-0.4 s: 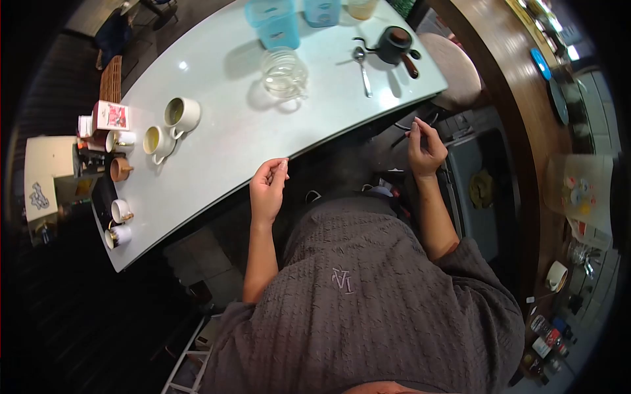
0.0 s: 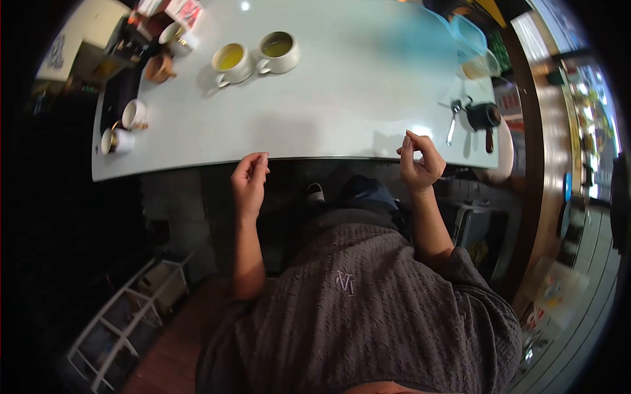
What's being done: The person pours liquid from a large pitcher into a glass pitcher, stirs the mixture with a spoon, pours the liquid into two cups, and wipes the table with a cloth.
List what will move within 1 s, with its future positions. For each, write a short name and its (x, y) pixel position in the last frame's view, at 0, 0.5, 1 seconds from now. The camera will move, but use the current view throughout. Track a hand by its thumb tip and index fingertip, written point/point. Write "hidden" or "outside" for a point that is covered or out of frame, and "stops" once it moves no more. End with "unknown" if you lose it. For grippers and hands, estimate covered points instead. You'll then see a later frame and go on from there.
left hand: (265, 159)/(268, 156) (250, 227)/(251, 222) (277, 313)/(277, 306)
right hand: (409, 139)/(410, 132) (349, 116)/(346, 112) (298, 199)/(296, 198)

